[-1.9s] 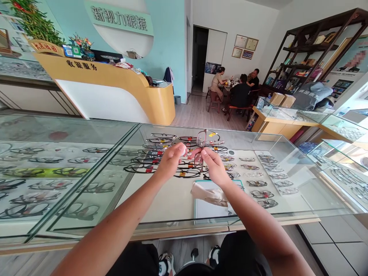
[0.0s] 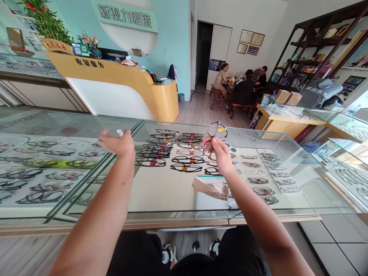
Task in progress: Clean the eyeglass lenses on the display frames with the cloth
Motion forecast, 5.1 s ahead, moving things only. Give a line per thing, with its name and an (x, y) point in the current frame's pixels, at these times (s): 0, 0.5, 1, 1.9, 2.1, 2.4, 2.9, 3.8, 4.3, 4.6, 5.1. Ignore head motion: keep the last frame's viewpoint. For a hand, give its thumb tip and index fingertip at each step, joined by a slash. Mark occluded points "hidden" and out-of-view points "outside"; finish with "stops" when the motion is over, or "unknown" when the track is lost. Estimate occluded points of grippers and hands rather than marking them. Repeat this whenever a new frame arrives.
small white spray bottle: (120, 134) (126, 140) stops
dark red eyeglasses with yellow sticker: (214, 139) (227, 132) (225, 132) (227, 131) (216, 137) (200, 146) (199, 147) (196, 151) (194, 152) (197, 150) (194, 151)
beige cleaning cloth: (210, 188) (219, 190) (216, 190) (197, 160) (191, 146) (190, 144) (194, 147) (191, 148) (190, 153) (190, 147) (187, 151)
left hand: (135, 128)/(129, 121) (219, 199)/(224, 191) (215, 186)/(216, 189) (196, 149)/(198, 147) (189, 141)/(189, 137) (191, 141)/(189, 135) (186, 140)/(190, 144) (196, 149)/(195, 150) (188, 140)/(190, 148) (196, 150)/(195, 141) (186, 139)/(189, 146)
right hand: (213, 137)/(203, 142) (226, 130)/(215, 134) (224, 130)/(214, 135) (228, 130)/(217, 134) (216, 136)/(206, 143) (199, 147)/(192, 156) (198, 149)/(191, 159) (195, 154)/(188, 167) (194, 154)/(188, 169) (197, 151)/(192, 163) (195, 153)/(189, 164)

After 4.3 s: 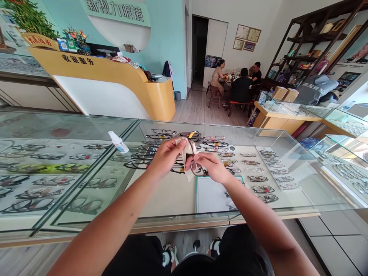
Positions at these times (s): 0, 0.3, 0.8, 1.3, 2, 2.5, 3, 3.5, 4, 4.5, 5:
dark red eyeglasses with yellow sticker: (193, 153) (196, 151) (192, 152) (192, 153) (204, 142) (200, 144) (200, 145) (203, 143) (201, 145) (200, 146) (204, 143)
beige cleaning cloth: (189, 155) (188, 149) (186, 153) (184, 153) (190, 163) (192, 165) (193, 165) (197, 160) (192, 162) (190, 163) (194, 163)
left hand: (186, 141)/(189, 149) (195, 151)/(194, 142) (184, 140)/(188, 146) (187, 143)/(187, 149) (195, 148)/(199, 153) (198, 151)/(197, 160) (201, 152)/(199, 159) (205, 158)/(205, 153) (197, 149)/(202, 152) (201, 155)/(202, 149) (202, 159)/(206, 150)
right hand: (193, 156)/(187, 171) (196, 152)/(191, 165) (194, 154)/(188, 166) (191, 157)/(187, 170) (208, 143)/(195, 148) (203, 146)/(190, 151) (202, 147)/(189, 151) (205, 143)/(192, 145) (201, 146)/(188, 149) (200, 149)/(192, 156) (204, 145)/(196, 149)

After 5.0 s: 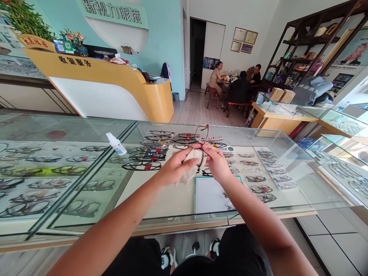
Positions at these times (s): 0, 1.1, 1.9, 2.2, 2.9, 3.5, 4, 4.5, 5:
beige cleaning cloth: (192, 163) (186, 162) (186, 165) (192, 164) (191, 165) (192, 167) (187, 170) stops
left hand: (200, 159)/(204, 151) (198, 155)/(201, 149) (195, 151)/(200, 150) (201, 159)/(201, 150) (201, 159)/(202, 149) (202, 161)/(204, 151) (196, 151)/(201, 151) (199, 155)/(204, 156) (199, 155)/(199, 158)
right hand: (202, 146)/(194, 150) (198, 150)/(191, 154) (198, 150)/(192, 156) (201, 147)/(194, 152) (200, 148)/(193, 151) (201, 146)/(193, 150) (198, 150)/(193, 161) (207, 142)/(198, 148) (199, 150)/(189, 153)

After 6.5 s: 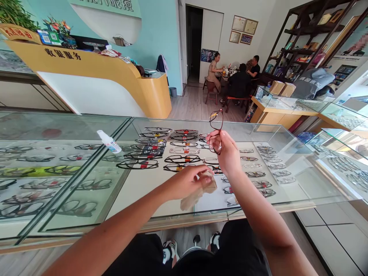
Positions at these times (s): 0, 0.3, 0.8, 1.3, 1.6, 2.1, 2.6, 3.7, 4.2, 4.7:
dark red eyeglasses with yellow sticker: (217, 131) (213, 134) (202, 142) (199, 144) (198, 146) (196, 148) (196, 147) (185, 138) (186, 124) (195, 62)
beige cleaning cloth: (199, 192) (207, 203) stops
left hand: (213, 179)/(214, 178) (213, 183)/(213, 188) (185, 149)/(174, 164) (180, 150)/(181, 155) (193, 157)/(193, 158) (192, 159)/(193, 159) (186, 156)/(187, 158) (179, 142)/(160, 130) (181, 132)/(155, 115) (185, 91)/(126, 22)
right hand: (220, 131)/(211, 136) (216, 133)/(208, 143) (206, 142)/(201, 155) (204, 145)/(199, 158) (202, 145)/(198, 159) (198, 149)/(197, 161) (199, 148)/(196, 160) (198, 148)/(209, 134) (202, 134)/(217, 120) (224, 87)/(251, 46)

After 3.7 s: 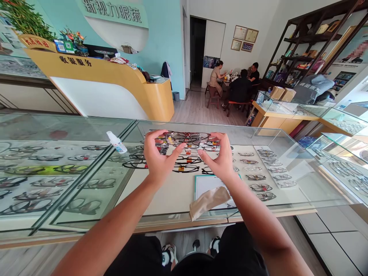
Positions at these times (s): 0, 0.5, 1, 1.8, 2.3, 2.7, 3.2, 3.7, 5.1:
dark red eyeglasses with yellow sticker: (187, 140) (189, 127) (199, 75) (189, 77) (190, 77) (193, 81) (195, 82) (195, 83) (190, 78)
left hand: (182, 143)/(165, 131) (185, 134)/(161, 118) (190, 98)/(147, 46) (178, 94)/(148, 55) (187, 108)/(144, 53) (187, 106)/(146, 54) (183, 101)/(147, 53) (185, 101)/(151, 55) (179, 97)/(148, 56)
right hand: (200, 149)/(210, 136) (204, 135)/(217, 123) (223, 94)/(245, 62) (217, 100)/(229, 71) (215, 103)/(231, 74) (213, 104)/(232, 78) (213, 102)/(228, 78) stops

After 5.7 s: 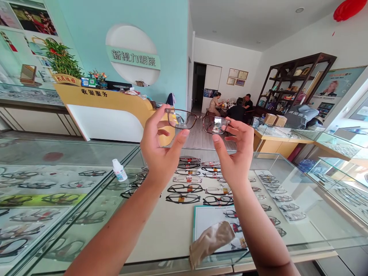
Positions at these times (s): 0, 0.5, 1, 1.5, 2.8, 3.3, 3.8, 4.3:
left hand: (189, 133)/(167, 106) (192, 137)/(169, 112) (194, 137)/(170, 112) (193, 135)/(172, 110) stops

